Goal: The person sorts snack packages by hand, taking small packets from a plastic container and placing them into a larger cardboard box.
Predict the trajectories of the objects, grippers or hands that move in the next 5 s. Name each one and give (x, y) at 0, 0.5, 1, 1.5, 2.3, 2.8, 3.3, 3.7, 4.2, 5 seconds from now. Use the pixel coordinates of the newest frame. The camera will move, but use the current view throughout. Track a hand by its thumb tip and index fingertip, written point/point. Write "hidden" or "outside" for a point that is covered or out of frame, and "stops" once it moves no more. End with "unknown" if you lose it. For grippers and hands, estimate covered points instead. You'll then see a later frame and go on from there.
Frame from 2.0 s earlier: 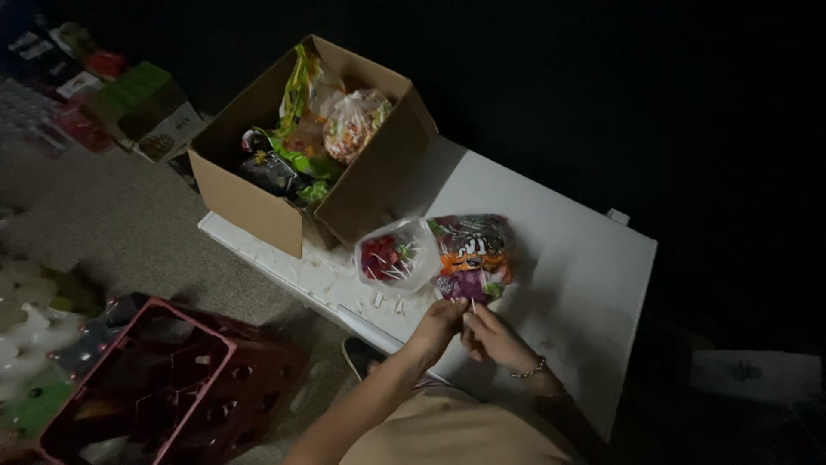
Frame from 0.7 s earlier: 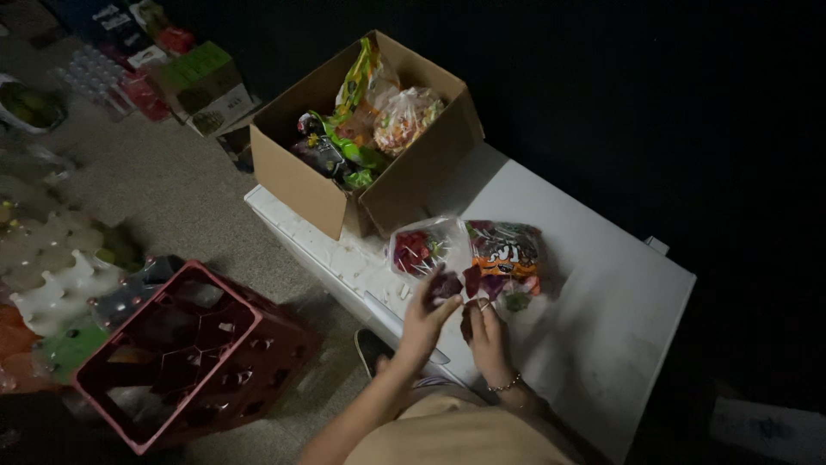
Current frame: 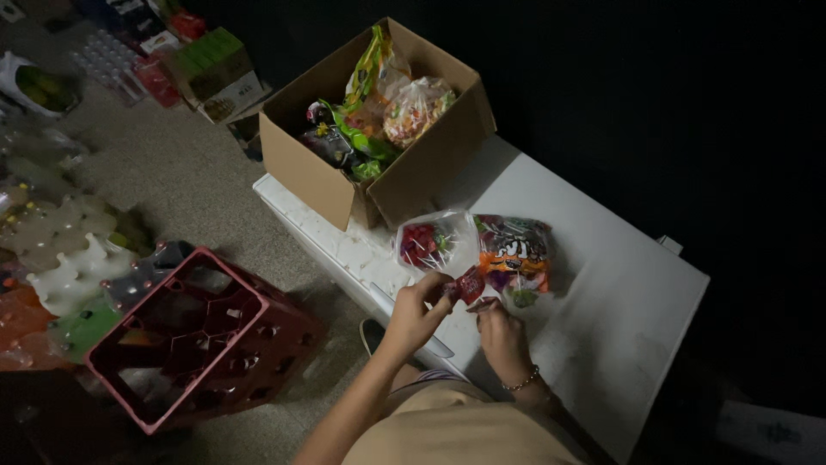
purple lollipop: (449, 293) (442, 303) (412, 265) hidden hidden hidden hidden hidden hidden hidden
red lollipop: (470, 284) (463, 302) (500, 277) (485, 282) (433, 276) hidden hidden hidden hidden hidden
purple lollipop: hidden hidden hidden (498, 290) (507, 283) (494, 289) (453, 284) (444, 283) hidden hidden
left hand: (452, 293)/(455, 286) (439, 283)/(448, 303) (422, 260)/(419, 263) (472, 270)/(472, 268) (430, 275)/(432, 272) (476, 280)/(480, 276) (445, 282)/(445, 278) (434, 279)/(437, 281) (417, 286)/(423, 283) (433, 305)/(439, 304)
right hand: (484, 312)/(482, 322) (474, 317)/(478, 314) (504, 305)/(504, 322) (493, 312)/(494, 330) (506, 303)/(485, 317) (492, 313)/(480, 330) (479, 311)/(475, 314) (468, 313)/(469, 317) (461, 263)/(466, 259) (507, 289)/(513, 283)

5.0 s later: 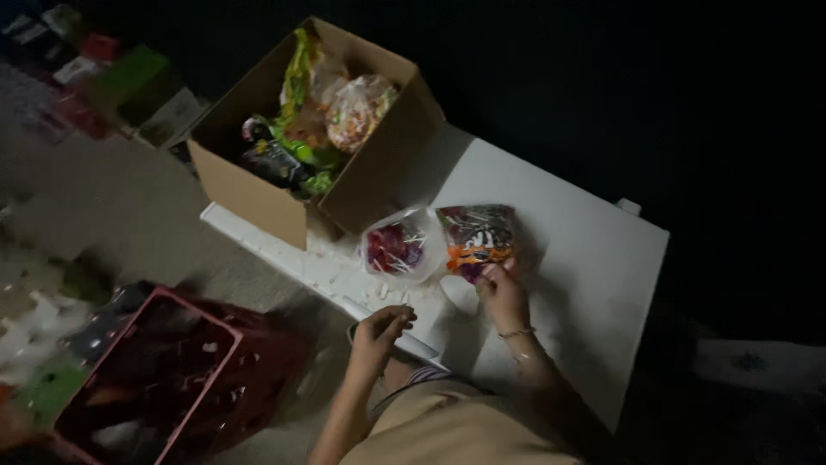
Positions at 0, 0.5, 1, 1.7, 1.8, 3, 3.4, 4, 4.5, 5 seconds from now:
green lollipop: hidden (415, 299) (415, 299) (381, 315) (345, 332) (345, 297) (424, 228) (405, 231) stops
left hand: (407, 315)/(413, 311) (413, 303)/(410, 300) (411, 312)/(406, 295) (378, 316)/(375, 316) (341, 322)/(344, 321) (325, 288)/(324, 274) (362, 299)/(361, 284) (370, 321)/(378, 315) (366, 325)/(374, 321) (432, 312)/(438, 309)
right hand: (481, 281)/(486, 274) (444, 313)/(441, 312) (440, 313)/(444, 315) (411, 327)/(411, 325) (373, 335)/(375, 333) (375, 309)/(375, 318) (444, 251)/(454, 259) (490, 273)/(499, 255) (498, 256)/(502, 261) (519, 278)/(517, 279)

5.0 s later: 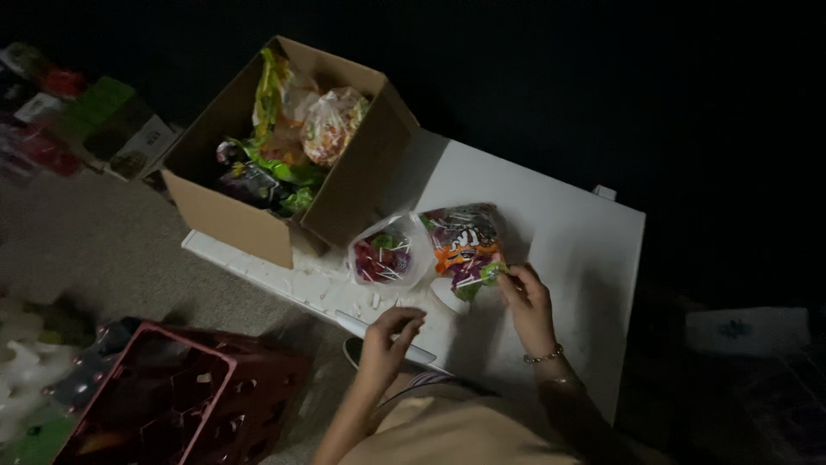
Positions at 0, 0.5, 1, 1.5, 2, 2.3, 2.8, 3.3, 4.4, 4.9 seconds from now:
purple lollipop: (467, 275) (437, 293) (415, 304) (413, 300) (414, 319) (363, 256) hidden hidden hidden hidden
green lollipop: (489, 271) (461, 301) (465, 306) (470, 311) (474, 316) (472, 299) (463, 302) (420, 302) (402, 317) hidden
left hand: (418, 320)/(424, 316) (450, 304)/(449, 302) (432, 309)/(427, 301) (383, 297)/(400, 294) (414, 322)/(411, 317) (379, 268)/(366, 248) (452, 306)/(450, 302) (408, 304)/(406, 298) (368, 308)/(374, 305) (356, 319)/(364, 321)
right hand: (501, 275)/(500, 277) (465, 281)/(463, 274) (442, 306)/(443, 321) (449, 314)/(451, 323) (450, 317)/(449, 316) (480, 289)/(460, 285) (448, 315)/(447, 277) (449, 315)/(442, 311) (443, 326)/(439, 327) (410, 252)/(408, 249)

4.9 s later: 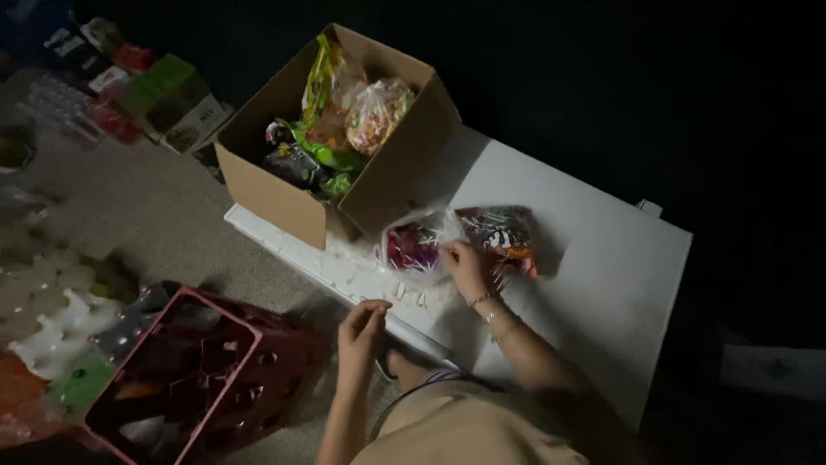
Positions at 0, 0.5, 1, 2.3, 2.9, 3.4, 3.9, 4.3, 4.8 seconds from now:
purple lollipop: hidden (489, 282) (484, 278) (445, 301) (410, 258) hidden hidden hidden hidden
purple lollipop: hidden hidden hidden hidden (473, 293) (445, 300) (404, 271) hidden hidden
green lollipop: hidden (485, 295) (485, 295) (486, 290) (474, 282) (461, 289) (473, 271) (471, 278) (438, 292)
left hand: (382, 308)/(389, 311) (398, 305)/(406, 307) (396, 318)/(404, 318) (454, 303)/(449, 295) (427, 264)/(433, 259) (446, 305)/(439, 297) (406, 270)/(402, 268) (413, 254)/(413, 248) (434, 291)/(430, 294)
right hand: (441, 249)/(439, 246) (512, 298)/(504, 288) (499, 284)/(500, 283) (475, 312)/(475, 321) (474, 316)/(473, 324) (454, 326)/(456, 332) (483, 308)/(475, 310) (484, 313)/(477, 316) (464, 316)/(461, 324)

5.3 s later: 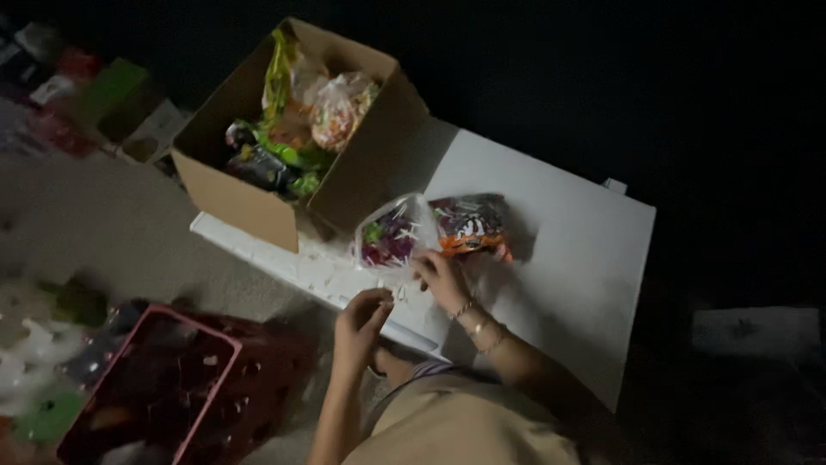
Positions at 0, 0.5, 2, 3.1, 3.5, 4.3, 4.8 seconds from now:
green lollipop: hidden hidden (428, 317) (452, 283) (457, 273) (462, 267) (417, 299)
left hand: (391, 301)/(390, 293) (397, 303)/(400, 302) (419, 274)/(424, 273) (439, 287)/(433, 279) (430, 287)/(421, 289) (404, 271)/(404, 264) (412, 287)/(415, 289)
right hand: (412, 261)/(413, 259) (488, 257)/(487, 266) (456, 302)/(448, 308) (463, 299)/(458, 312) (470, 293)/(465, 299) (473, 294)/(465, 294) (464, 308)/(458, 304)

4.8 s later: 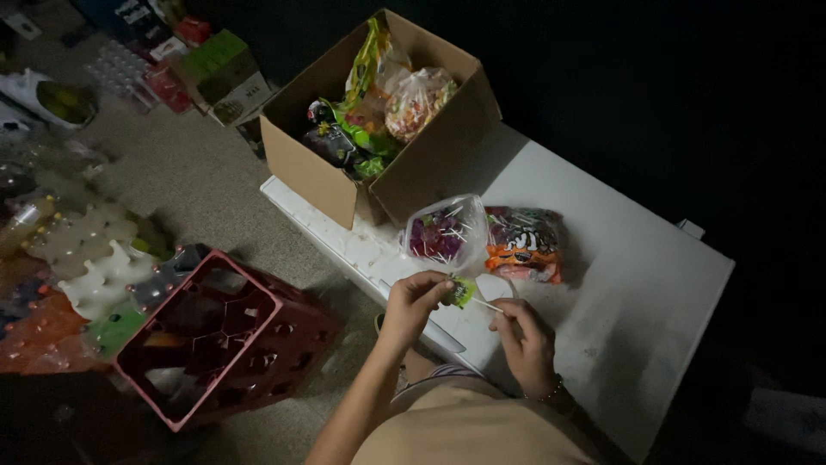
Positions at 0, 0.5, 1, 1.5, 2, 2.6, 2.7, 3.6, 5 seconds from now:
orange and black lollipop bag: (523, 243) (523, 243) (523, 243) (523, 243) (519, 234) (516, 227) (516, 228) (527, 248) (525, 246)
green lollipop: (461, 292) (447, 295) (458, 217) stops
left hand: (453, 283)/(455, 286) (442, 284)/(446, 286) (420, 281)/(412, 268) (417, 283)/(416, 276) (416, 291)/(420, 288) (426, 291)/(430, 292) (423, 290)/(428, 292) (465, 317)/(469, 318) (474, 303)/(482, 299)
right hand: (501, 314)/(495, 309) (477, 326)/(475, 330) (460, 263)/(464, 274) (504, 292)/(509, 269) (509, 250)/(512, 246) (502, 249)/(503, 252) (503, 247)/(503, 253) (542, 277)/(539, 282) (554, 301)/(554, 304)

